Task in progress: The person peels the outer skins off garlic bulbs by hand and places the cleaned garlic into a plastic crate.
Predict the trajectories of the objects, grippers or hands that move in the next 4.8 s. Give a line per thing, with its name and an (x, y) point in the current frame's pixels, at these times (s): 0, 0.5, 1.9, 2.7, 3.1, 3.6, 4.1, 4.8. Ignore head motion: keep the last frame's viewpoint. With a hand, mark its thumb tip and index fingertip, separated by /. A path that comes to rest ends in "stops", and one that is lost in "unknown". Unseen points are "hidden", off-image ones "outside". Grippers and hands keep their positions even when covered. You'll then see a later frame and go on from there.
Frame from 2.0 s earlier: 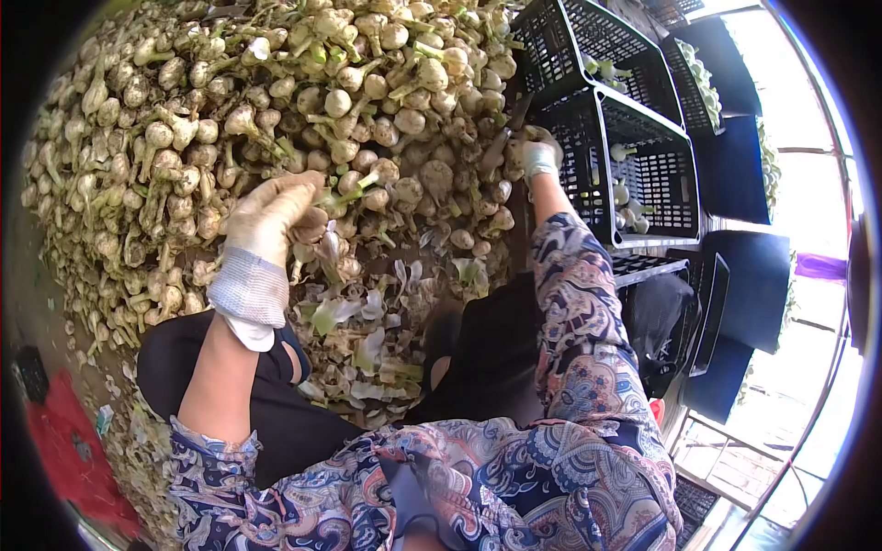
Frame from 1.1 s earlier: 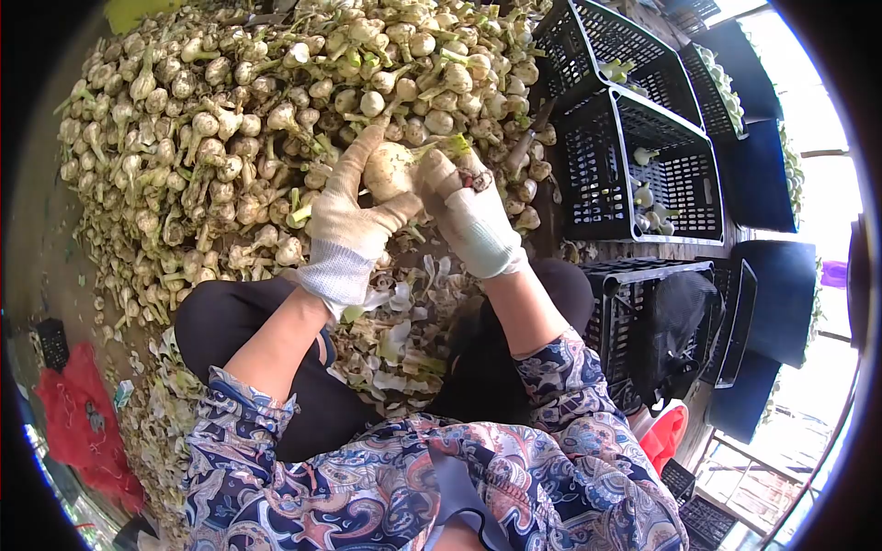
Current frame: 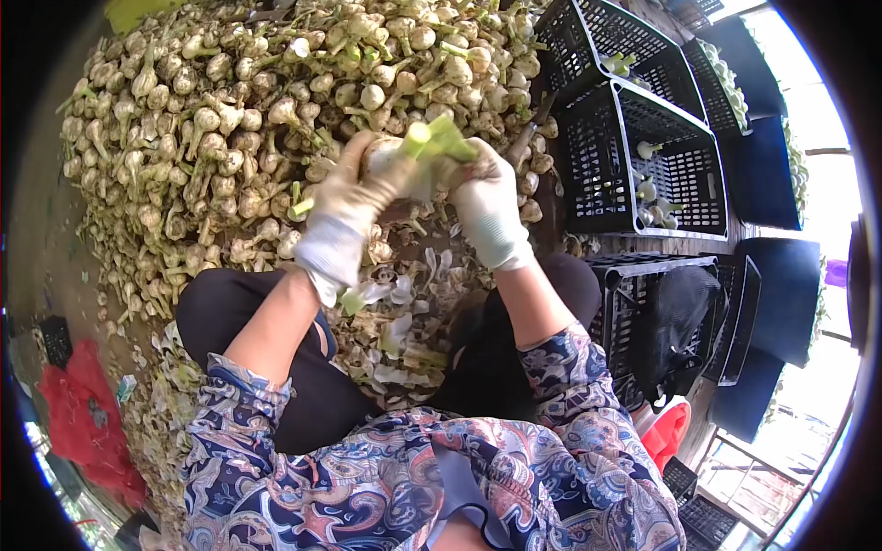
large garlic bulb with thick green stem: (394, 165) (381, 202) (393, 192) (332, 177) (344, 196) (353, 187) (338, 185) (344, 190)
small red-handled knife: (509, 159) (530, 148) hidden hidden (413, 196) (443, 179) (430, 190) (409, 208)
left hand: (400, 154)/(381, 140) (403, 224)/(407, 160) (418, 229)/(402, 164) (306, 133)/(321, 100) (345, 138)/(349, 122) (357, 137)/(358, 125) (290, 112)/(329, 100) (331, 134)/(349, 146)
right hand: (439, 159)/(435, 149) (494, 144)/(486, 145) (423, 196)/(420, 184) (382, 277)/(372, 273) (365, 193)/(382, 185) (392, 176)/(389, 184) (385, 213)/(388, 217) (384, 199)/(373, 160)

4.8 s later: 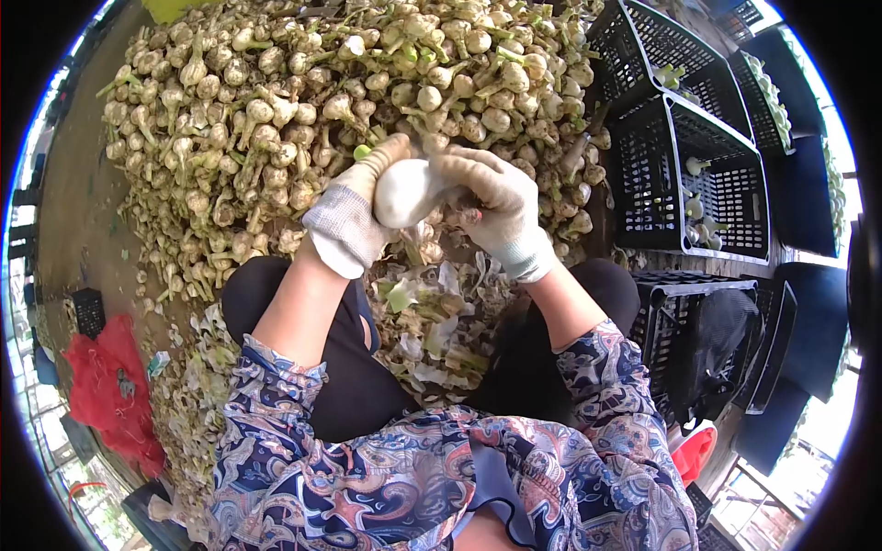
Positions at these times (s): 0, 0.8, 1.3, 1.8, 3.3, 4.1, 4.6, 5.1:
large garlic bulb with thick green stem: (405, 191) (396, 188) (682, 40) hidden hidden hidden hidden hidden
small garlic bulb with green stem: hidden hidden hidden (489, 145) (453, 181) (459, 170) (444, 189) (441, 199)
small red-handled knife: (470, 215) (475, 233) hidden hidden (542, 197) (576, 170) (593, 157) (505, 198)
left hand: (393, 135)/(411, 148) (383, 140)/(394, 127) (373, 121)/(379, 120) (399, 141)/(403, 138) (481, 212)/(452, 141) (470, 187)/(456, 144) (466, 195)/(469, 158) (439, 232)/(451, 153)
right hand: (445, 203)/(437, 165) (429, 238)/(444, 158) (520, 143)/(533, 136) (496, 154)/(492, 133) (490, 179)/(483, 164) (495, 182)/(495, 169) (559, 147)/(547, 150) (454, 195)/(463, 182)

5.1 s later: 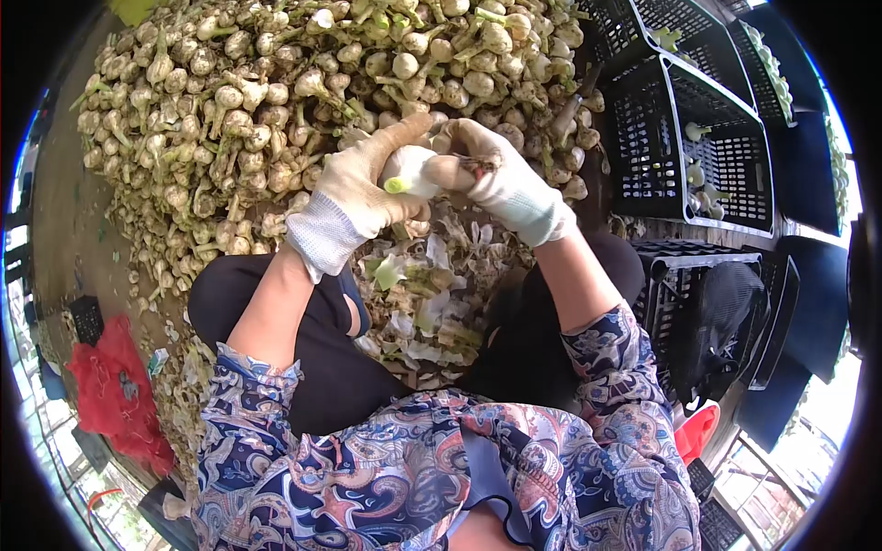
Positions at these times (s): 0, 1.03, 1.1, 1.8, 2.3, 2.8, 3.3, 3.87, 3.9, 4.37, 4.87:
small garlic bulb with green stem: (412, 171) (381, 163) (385, 166) (401, 163) (363, 159) (383, 180) (392, 188) (386, 167) (390, 168) (431, 161) (710, 129)
small red-handled knife: (484, 165) (491, 172) (492, 173) (458, 184) (471, 176) (486, 167) (463, 209) (486, 190) (484, 189) hidden hidden
left hand: (414, 207)/(421, 120) (360, 96)/(400, 103) (362, 91)/(404, 102) (384, 98)/(392, 92) (305, 74)/(369, 59) (342, 76)/(404, 84) (367, 87)/(432, 99) (353, 84)/(402, 88) (351, 83)/(401, 86) (364, 76)/(397, 83) (317, 80)/(354, 86)
right hand: (423, 166)/(436, 151) (439, 198)/(427, 188) (435, 167)/(427, 177) (423, 175)/(426, 170) (429, 206)/(423, 187) (433, 163)/(409, 166) (421, 202)/(426, 196) (428, 179)/(441, 145) (431, 172)/(442, 130) (443, 170)/(438, 132) (553, 113)/(550, 108)

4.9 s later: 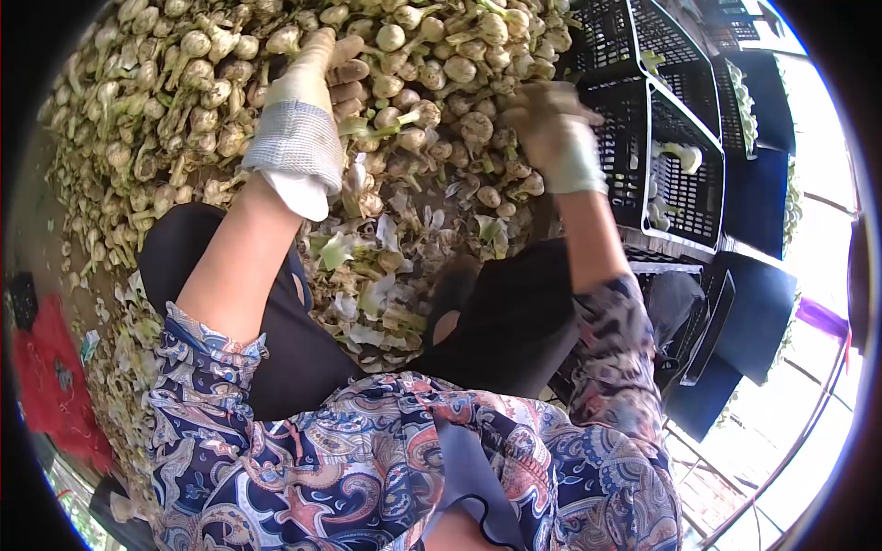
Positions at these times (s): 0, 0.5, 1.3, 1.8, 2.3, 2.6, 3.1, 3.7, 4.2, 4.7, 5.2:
garlic bulb with slim green stem: hidden (442, 86) (435, 133) (430, 133) (422, 115) (424, 111) (436, 111) (436, 112) (422, 130) (424, 139) (418, 145)
small red-handled knife: hidden hidden (528, 156) (525, 164) (497, 149) (500, 169) (529, 149) (522, 154) (509, 162) (503, 171) (497, 170)
left hand: (321, 32)/(356, 47) (384, 80)/(391, 81) (436, 173)/(443, 83) (435, 169)/(436, 82) (432, 124)/(413, 74) (420, 96)/(420, 64) (433, 97)/(430, 69) (471, 137)/(432, 72) (441, 91)/(437, 93) (430, 106)/(436, 103) (424, 111)/(429, 111)
right hand: (538, 113)/(532, 107) (480, 60)/(461, 64) (484, 113)/(464, 110) (469, 136)/(462, 111) (443, 135)/(451, 114) (439, 152)/(441, 124) (465, 127)/(454, 108) (461, 137)/(454, 114) (448, 150)/(437, 133) (446, 154)/(438, 143) (441, 161)/(434, 136)

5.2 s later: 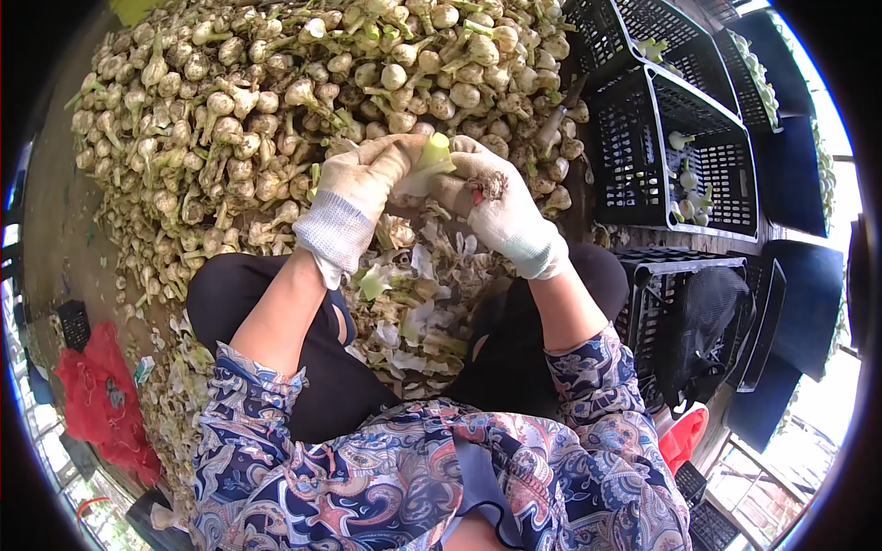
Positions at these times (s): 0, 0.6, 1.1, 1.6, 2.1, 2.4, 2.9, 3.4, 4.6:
garlic bulb with slim green stem: (411, 175) (408, 163) (400, 170) (381, 138) (400, 147) (408, 151) (405, 174) (398, 182) (408, 171)
small red-handled knife: (488, 187) (478, 175) (514, 158) (478, 202) (472, 176) (519, 162) (525, 153) (487, 179) (497, 171)
left hand: (408, 143)/(419, 142) (412, 139)/(404, 121) (378, 124)/(419, 128) (372, 143)/(374, 106) (393, 159)/(387, 105) (391, 150)/(392, 113) (402, 182)/(415, 128) (411, 207)/(411, 143) (411, 188)/(410, 134)
right hand: (433, 187)/(423, 165) (421, 172)/(417, 157) (471, 156)/(450, 137) (440, 200)/(453, 160) (429, 162)/(436, 161) (450, 148)/(444, 148) (466, 146)/(460, 148) (415, 187)/(429, 164) (442, 158)/(438, 153)

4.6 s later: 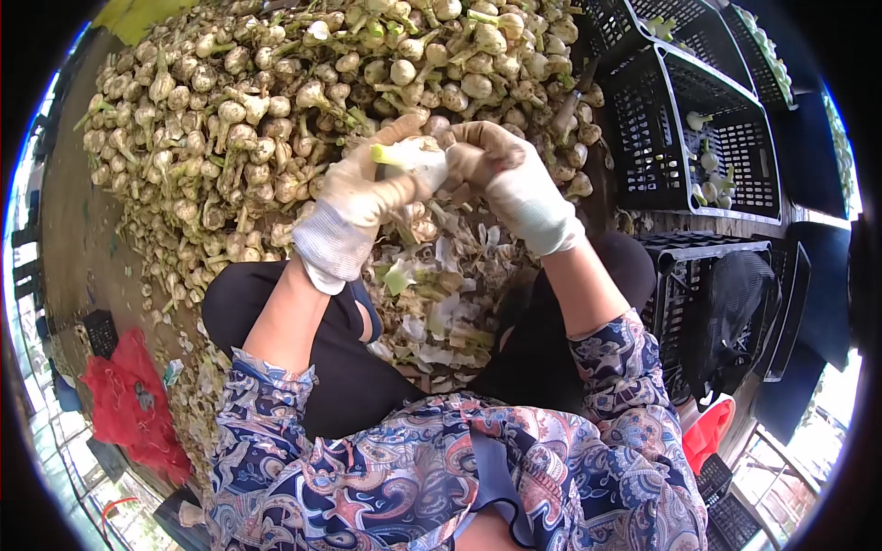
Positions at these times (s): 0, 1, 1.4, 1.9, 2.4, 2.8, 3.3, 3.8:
garlic bulb with slim green stem: (418, 165) (403, 181) (403, 171) (407, 179) (408, 167) (360, 154) (360, 158) (359, 148)
small red-handled knife: (507, 160) (485, 172) (477, 183) (492, 155) (447, 204) hidden hidden hidden
left hand: (421, 183)/(418, 128) (424, 206)/(416, 133) (426, 196)/(417, 131) (425, 205)/(408, 124) (388, 147)/(392, 124) (326, 130)/(330, 99) (324, 140)/(329, 110) (321, 131)/(327, 112)
right hand: (450, 150)/(446, 146) (431, 171)/(432, 175) (434, 170)/(437, 168) (432, 159)/(430, 172) (428, 177)/(433, 166) (452, 210)/(433, 191) (433, 160)/(422, 137) (384, 258)/(395, 228)

